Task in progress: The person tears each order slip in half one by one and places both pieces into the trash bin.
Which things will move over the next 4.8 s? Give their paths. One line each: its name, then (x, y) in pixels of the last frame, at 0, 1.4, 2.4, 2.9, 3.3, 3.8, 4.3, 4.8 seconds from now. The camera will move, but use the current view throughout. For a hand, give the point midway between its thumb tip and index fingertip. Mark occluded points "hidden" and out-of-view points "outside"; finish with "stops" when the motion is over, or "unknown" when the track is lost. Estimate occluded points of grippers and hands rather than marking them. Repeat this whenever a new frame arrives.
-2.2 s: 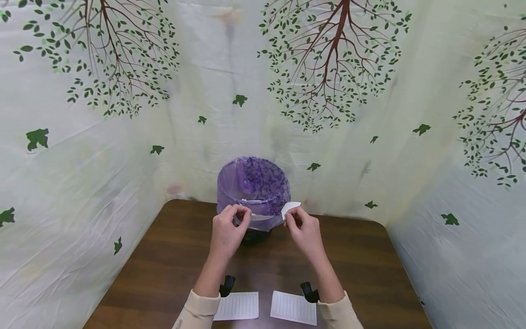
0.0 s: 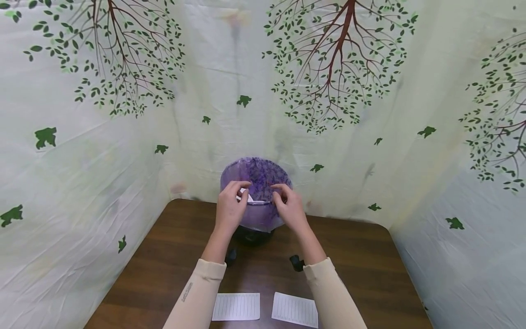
left hand: (243, 187) (245, 224) (243, 252) (243, 265) (240, 271) (237, 282) (233, 288) (232, 293)
right hand: (265, 190) (265, 224) (262, 253) (256, 264) (251, 273) (247, 281) (243, 286) (239, 291)

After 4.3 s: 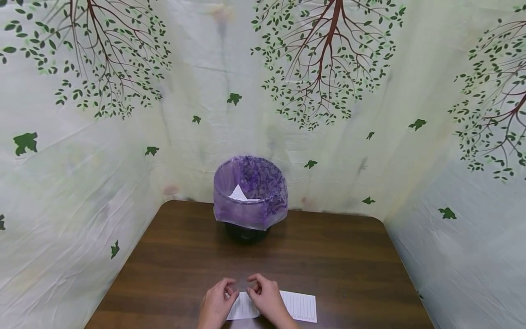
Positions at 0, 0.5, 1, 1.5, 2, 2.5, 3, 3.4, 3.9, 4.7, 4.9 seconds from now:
white lined order slip: (242, 306) (242, 306) (242, 306) (238, 306) (240, 306) (241, 305) (245, 301) (249, 298) (253, 293) (264, 283) (264, 283)
left hand: (230, 287) (229, 292) (227, 296) (229, 298) (230, 300) (232, 302) (236, 294) (239, 291) (244, 285) (256, 274) (256, 273)
right hand: (240, 285) (236, 290) (235, 292) (234, 296) (233, 295) (233, 296) (239, 296) (241, 289) (247, 282) (258, 274) (258, 273)

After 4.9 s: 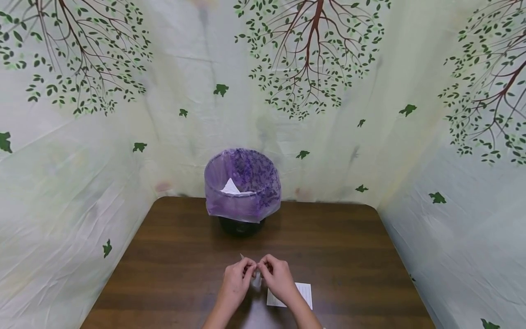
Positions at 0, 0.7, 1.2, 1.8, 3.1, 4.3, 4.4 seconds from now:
white lined order slip: (256, 276) (257, 272) (258, 270) (258, 263) (242, 260) (236, 213) (235, 207)
left hand: (249, 265) (249, 262) (248, 263) (248, 264) (241, 265) (235, 221) (233, 215)
right hand: (251, 266) (255, 260) (259, 256) (265, 251) (282, 244) (278, 214) (276, 208)

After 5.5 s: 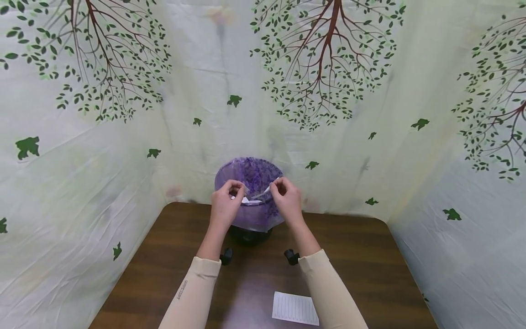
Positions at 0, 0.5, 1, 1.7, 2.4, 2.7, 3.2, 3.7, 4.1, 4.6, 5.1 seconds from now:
left hand: (237, 187) (236, 185) (241, 199) (263, 221) (269, 245) (271, 253) (275, 267) (281, 281) (283, 287) (286, 294) (285, 296)
right hand: (264, 186) (262, 185) (272, 195) (283, 219) (290, 247) (291, 259) (293, 279) (294, 288) (295, 290) (293, 294) (293, 295)

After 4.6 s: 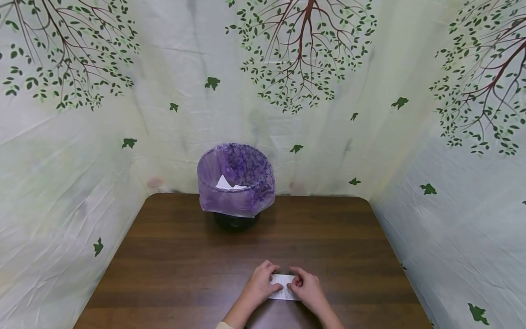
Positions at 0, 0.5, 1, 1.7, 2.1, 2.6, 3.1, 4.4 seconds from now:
white lined order slip: (284, 287) (284, 288) (283, 288) (280, 286) (279, 277) (279, 269) (278, 265) (272, 259)
left hand: (274, 277) (273, 279) (274, 281) (272, 279) (269, 266) (269, 259) (267, 255) (254, 248)
right hand: (281, 277) (281, 277) (280, 282) (275, 277) (273, 267) (273, 259) (273, 255) (279, 249)

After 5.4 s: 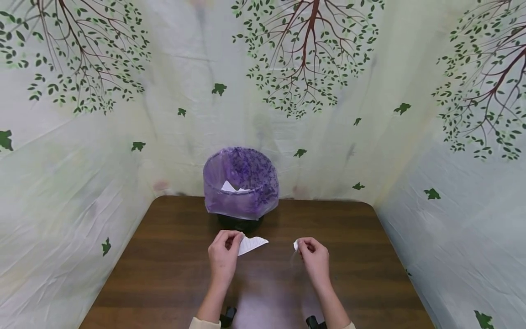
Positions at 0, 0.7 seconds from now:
white lined order slip: (251, 244) (242, 190)
left hand: (234, 234) (223, 179)
right hand: (291, 241) (267, 182)

